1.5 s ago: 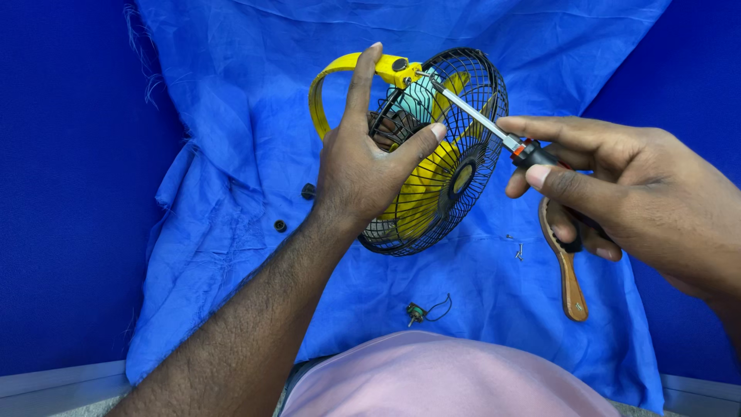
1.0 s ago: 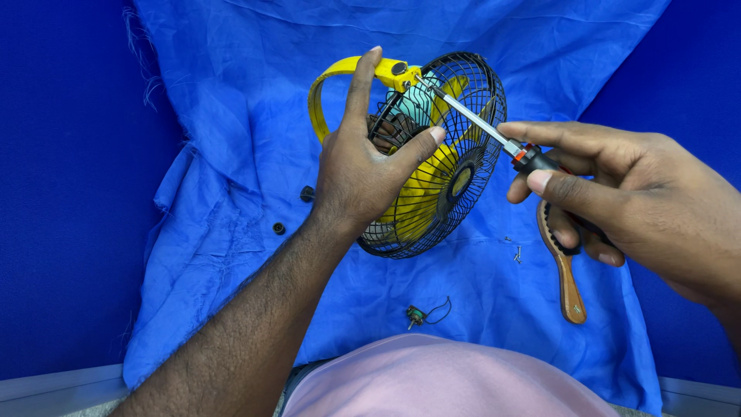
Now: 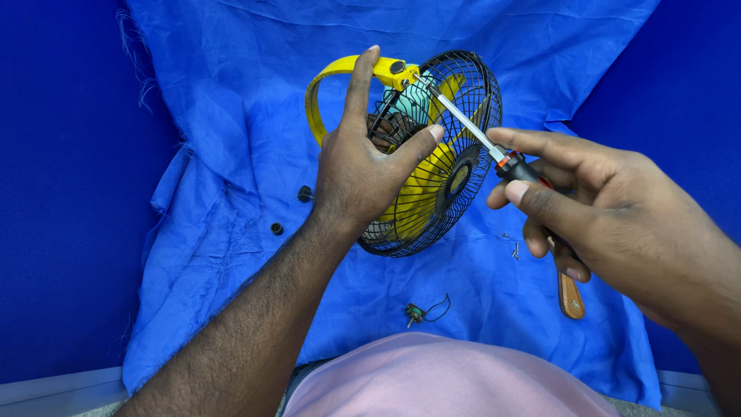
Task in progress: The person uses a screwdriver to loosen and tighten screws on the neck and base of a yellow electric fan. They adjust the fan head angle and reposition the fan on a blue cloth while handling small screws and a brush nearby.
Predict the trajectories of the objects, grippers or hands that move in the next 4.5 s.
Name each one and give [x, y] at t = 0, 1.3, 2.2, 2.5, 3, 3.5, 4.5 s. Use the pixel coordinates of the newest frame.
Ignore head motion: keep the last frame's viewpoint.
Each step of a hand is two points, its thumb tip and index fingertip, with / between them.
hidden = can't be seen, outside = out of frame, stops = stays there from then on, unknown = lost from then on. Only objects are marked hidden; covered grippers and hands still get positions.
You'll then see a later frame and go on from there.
black and red screwdriver: [512, 167] [537, 135] [532, 145] [525, 147] [531, 149] stops
small yellow clamp block with screws: [409, 78] [409, 72] [421, 79] [421, 80] [423, 82] stops
left hand: [439, 138]/[369, 47] [439, 137]/[366, 51] [448, 140]/[380, 50] [450, 139]/[380, 50] [456, 137]/[386, 40] [452, 139]/[386, 50] [452, 140]/[388, 49]
right hand: [525, 197]/[505, 148] [548, 152]/[543, 148] [548, 179]/[554, 138] [544, 140]/[522, 173] [542, 181]/[552, 146] [558, 151]/[533, 170] [558, 151]/[533, 194]

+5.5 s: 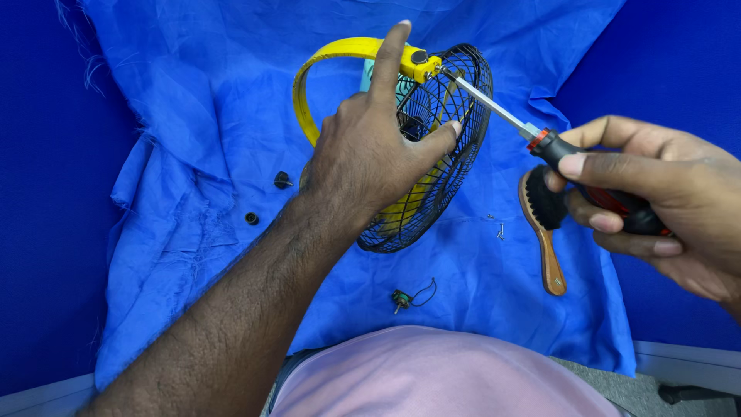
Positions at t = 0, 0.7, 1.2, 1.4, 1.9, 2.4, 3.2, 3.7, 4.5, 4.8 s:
black and red screwdriver: [549, 147] [543, 159] [545, 159] [542, 165] [547, 159] [545, 177] [535, 200] [534, 221] [524, 229] [519, 231]
fan head with black wire cage and yellow blades: [426, 153] [427, 152] [434, 144] [432, 135] [421, 142] [417, 151] [422, 153] [429, 163] stops
curved yellow fan stand with round metal base: [300, 101] [298, 97] [309, 90] [311, 74] [309, 91] [302, 94] [307, 97] [322, 108] [316, 122] [300, 126]
small yellow clamp block with screws: [430, 68] [434, 82] [443, 76] [449, 67] [448, 72] [430, 100] [424, 123] [425, 146] [432, 146] [448, 122]
left hand: [447, 135]/[393, 26] [451, 141]/[406, 43] [465, 135]/[418, 28] [461, 129]/[417, 35] [422, 42]/[410, 51] [413, 86]/[417, 95] [418, 106]/[425, 116] [413, 131]/[433, 128] [423, 135]/[436, 131] [430, 107]/[433, 115]
right hand: [575, 156]/[560, 160] [541, 180]/[568, 156] [540, 179]/[576, 157] [561, 180]/[555, 166] [549, 184]/[560, 157] [544, 203]/[564, 171] [544, 219]/[544, 195] [536, 242]/[542, 210] [536, 241]/[529, 246] [518, 252]/[524, 238]

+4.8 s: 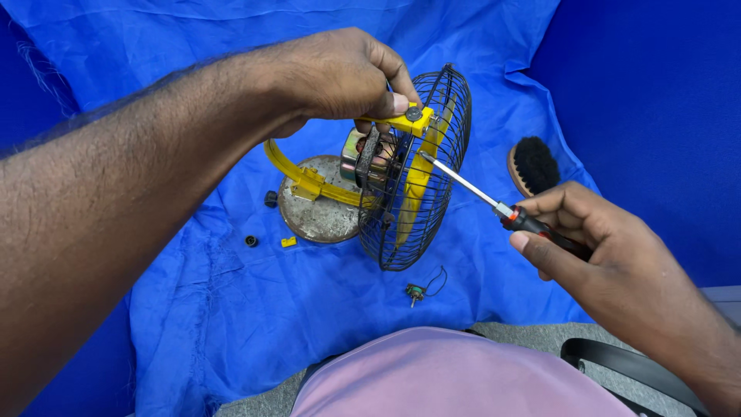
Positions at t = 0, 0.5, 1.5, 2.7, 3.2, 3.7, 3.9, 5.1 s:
black and red screwdriver: [518, 220] [484, 226] [448, 211] [513, 184] [515, 152] [515, 151] [514, 149] [511, 142]
fan head with black wire cage and yellow blades: [415, 169] [406, 178] [388, 162] [388, 176] [380, 176] stops
curved yellow fan stand with round metal base: [276, 154] [262, 143] [219, 178] [232, 156] [222, 155] [223, 154] [222, 155] [217, 157]
small yellow clamp block with screws: [424, 122] [412, 118] [366, 137] [390, 102] [380, 105] [383, 104] [381, 103] [375, 108]
left hand: [402, 110]/[408, 118] [417, 141]/[387, 106] [384, 170]/[346, 121] [382, 124]/[381, 88] [379, 123]/[374, 90] [377, 121]/[375, 90] [379, 122]/[374, 90] [371, 125]/[370, 92]
right hand: [520, 243]/[524, 227] [470, 193]/[445, 207] [437, 180]/[421, 192] [537, 184]/[481, 176] [548, 139]/[488, 160] [550, 138]/[487, 159] [549, 135]/[487, 156] [541, 127]/[488, 153]

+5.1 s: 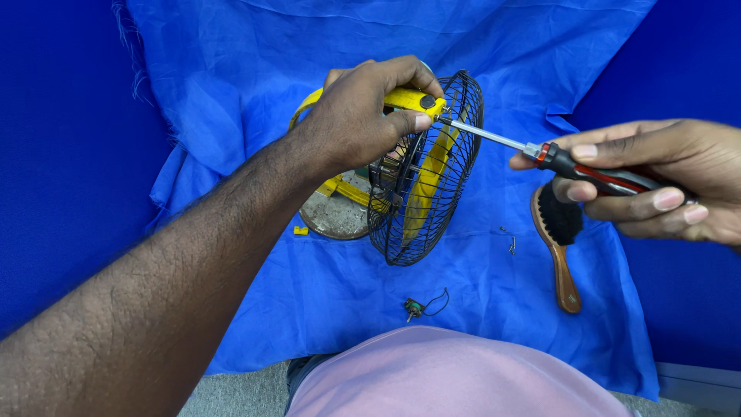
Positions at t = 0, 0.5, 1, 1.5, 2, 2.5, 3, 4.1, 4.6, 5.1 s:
black and red screwdriver: [553, 159] [560, 152] [567, 133] [565, 131] [555, 137] [577, 134] [495, 241] [472, 237] stops
fan head with black wire cage and yellow blades: [425, 170] [424, 167] [423, 166] [422, 164] [419, 167] [419, 162] [417, 154] [436, 130] [449, 147] [429, 179]
small yellow clamp block with screws: [438, 109] [437, 103] [435, 101] [434, 99] [429, 98] [428, 90] [423, 77] hidden [417, 51] [426, 95]
left hand: [432, 122]/[436, 95] [423, 116]/[427, 86] [424, 112]/[419, 82] [419, 112]/[413, 82] [419, 111]/[411, 80] [418, 102]/[413, 76] [409, 93]/[401, 49] [438, 135]/[410, 120] [456, 160]/[414, 142] [445, 206]/[395, 161]
right hand: [583, 148]/[529, 166] [578, 160]/[543, 159] [584, 147]/[572, 117] [581, 165]/[567, 122] [573, 169]/[565, 125] [601, 164]/[605, 128] [495, 259]/[510, 258] [512, 98]/[471, 109] [522, 139]/[477, 149] [492, 126]/[504, 99]

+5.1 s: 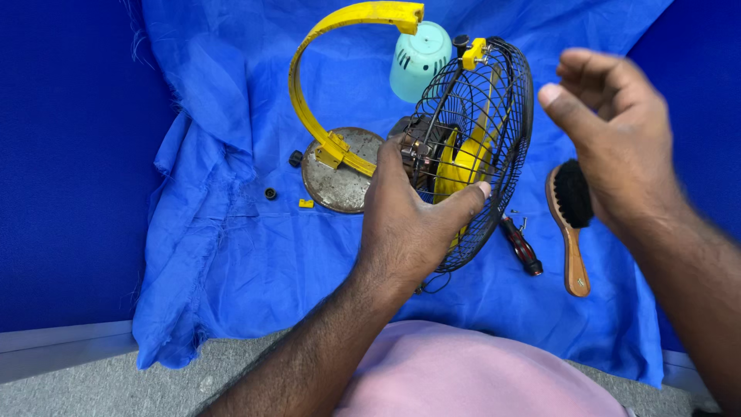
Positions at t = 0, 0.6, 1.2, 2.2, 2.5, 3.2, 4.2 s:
fan head with black wire cage and yellow blades: [465, 156] [462, 152] [464, 183] [464, 159] [459, 175] [465, 189] [458, 192]
small yellow clamp block with screws: [474, 53] [506, 53] [541, 79] [592, 104] [586, 146] hidden hidden
left hand: [482, 189]/[427, 132] [493, 194]/[425, 136] [474, 217]/[430, 147] [452, 178]/[438, 101] [458, 181]/[436, 106] [490, 132]/[446, 148] [479, 139]/[451, 151]
right hand: [547, 95]/[565, 61] [501, 67]/[507, 38] [542, 84]/[536, 64] [539, 113]/[534, 80] [515, 162]/[528, 117] [487, 105]/[479, 131] [495, 119]/[483, 125]

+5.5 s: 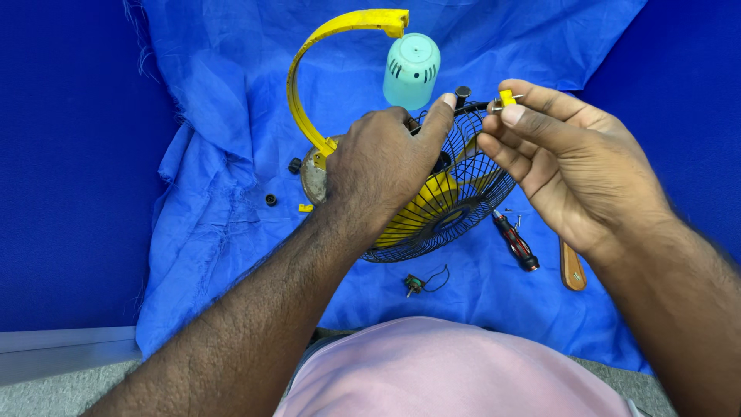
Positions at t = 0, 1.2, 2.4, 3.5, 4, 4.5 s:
small yellow clamp block with screws: [507, 100] [479, 101] stops
left hand: [449, 103]/[414, 148] [450, 105]/[432, 106] [457, 103]/[455, 90] [468, 108]/[458, 87] stops
right hand: [515, 109]/[504, 88] [472, 113]/[494, 74] [464, 108]/[478, 77] [480, 100]/[468, 91] [483, 103]/[470, 93] [485, 104]/[473, 98]

